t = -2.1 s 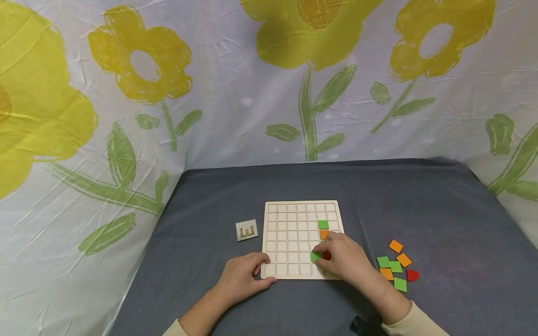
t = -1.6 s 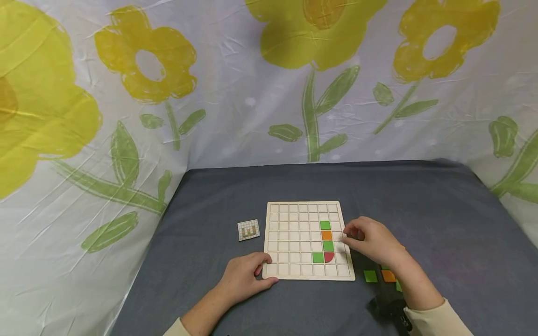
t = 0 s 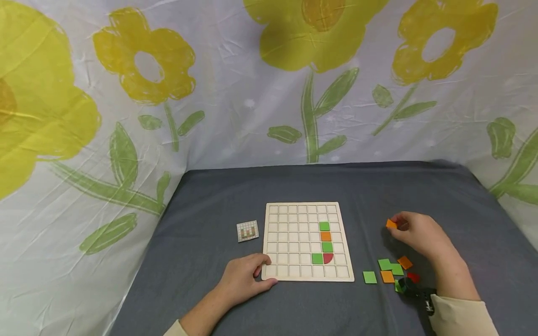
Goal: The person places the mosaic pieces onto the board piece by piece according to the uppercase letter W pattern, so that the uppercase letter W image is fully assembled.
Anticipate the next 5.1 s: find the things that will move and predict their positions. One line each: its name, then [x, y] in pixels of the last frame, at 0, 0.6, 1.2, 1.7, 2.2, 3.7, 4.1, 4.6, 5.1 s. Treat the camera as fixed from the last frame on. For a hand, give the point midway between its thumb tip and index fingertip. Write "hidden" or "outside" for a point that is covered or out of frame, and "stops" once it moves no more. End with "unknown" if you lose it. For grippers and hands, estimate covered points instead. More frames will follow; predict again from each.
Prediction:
orange square tile: [391, 224] [343, 222] [312, 247] [307, 256] stops
green square tile: [369, 277] [369, 277] hidden hidden hidden [368, 278] [368, 266] [339, 238] [318, 239]
right hand: [380, 227] [335, 223] [304, 247] [300, 254] [298, 258] [360, 278] [360, 269] [334, 242] [314, 240]

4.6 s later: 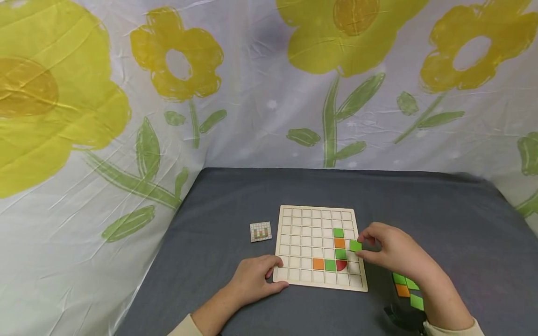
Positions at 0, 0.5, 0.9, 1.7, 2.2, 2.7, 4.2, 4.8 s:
green square tile: [356, 245] [333, 245] [318, 253] stops
orange square tile: [422, 276] [422, 276] [422, 276] [422, 276] [422, 276] hidden [409, 259] [373, 235]
right hand: [350, 249] [329, 246] [314, 253] [320, 245] [358, 235] [404, 267] [400, 261] [365, 236]

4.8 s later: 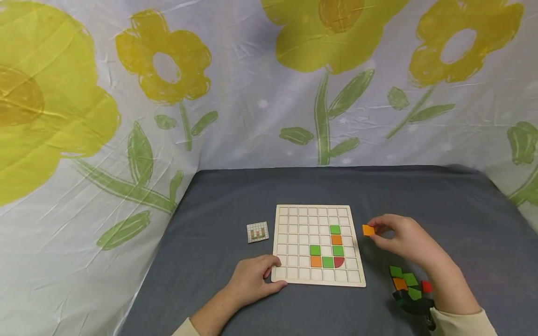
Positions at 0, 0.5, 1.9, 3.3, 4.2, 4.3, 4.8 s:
orange square tile: [368, 231] [329, 231] [314, 240] stops
green square tile: [396, 272] [396, 272] [396, 272] [396, 271] [389, 260] [389, 259] [387, 250]
right hand: [360, 231] [326, 232] [308, 238] [386, 266] [381, 259] [381, 258] [379, 253]

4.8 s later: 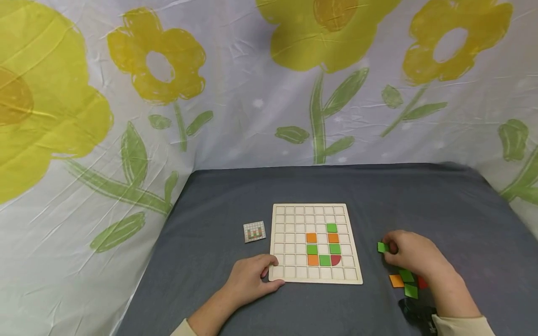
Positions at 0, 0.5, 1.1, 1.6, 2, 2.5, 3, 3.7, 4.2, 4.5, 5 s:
green square tile: [382, 247] [359, 237] [310, 252] [301, 258] stops
red quarter-circle tile: [422, 283] [422, 283] [422, 283] [422, 283] [422, 283] [422, 283] hidden hidden hidden [416, 272] [417, 258]
right hand: [375, 250] [352, 239] [306, 253] [299, 258] [300, 262] [320, 250] [368, 245] [400, 269] unknown

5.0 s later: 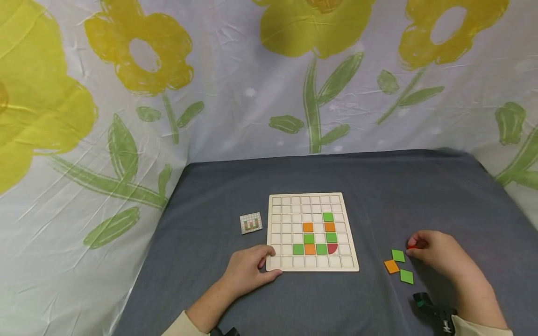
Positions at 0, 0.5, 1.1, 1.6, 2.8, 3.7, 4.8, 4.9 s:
red quarter-circle tile: [412, 245] [372, 232] [316, 232] [291, 246] [287, 248] stops
right hand: [398, 248] [364, 231] [309, 230] [286, 243] [279, 249] [282, 243] [384, 253] [388, 255]

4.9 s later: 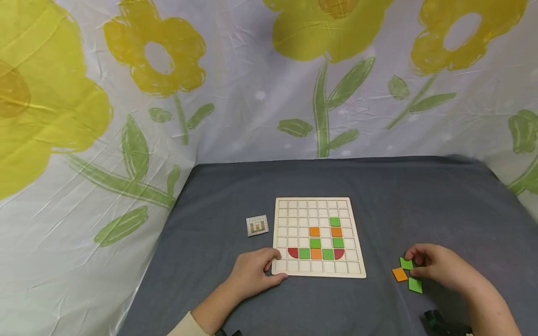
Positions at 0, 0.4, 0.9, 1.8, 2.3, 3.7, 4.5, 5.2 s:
green square tile: [406, 263] [405, 260] [400, 252] [347, 223] [301, 239] [293, 243] stops
right hand: [396, 262] [396, 259] [392, 253] [342, 226] [298, 238] [295, 236] [367, 241] [387, 268]

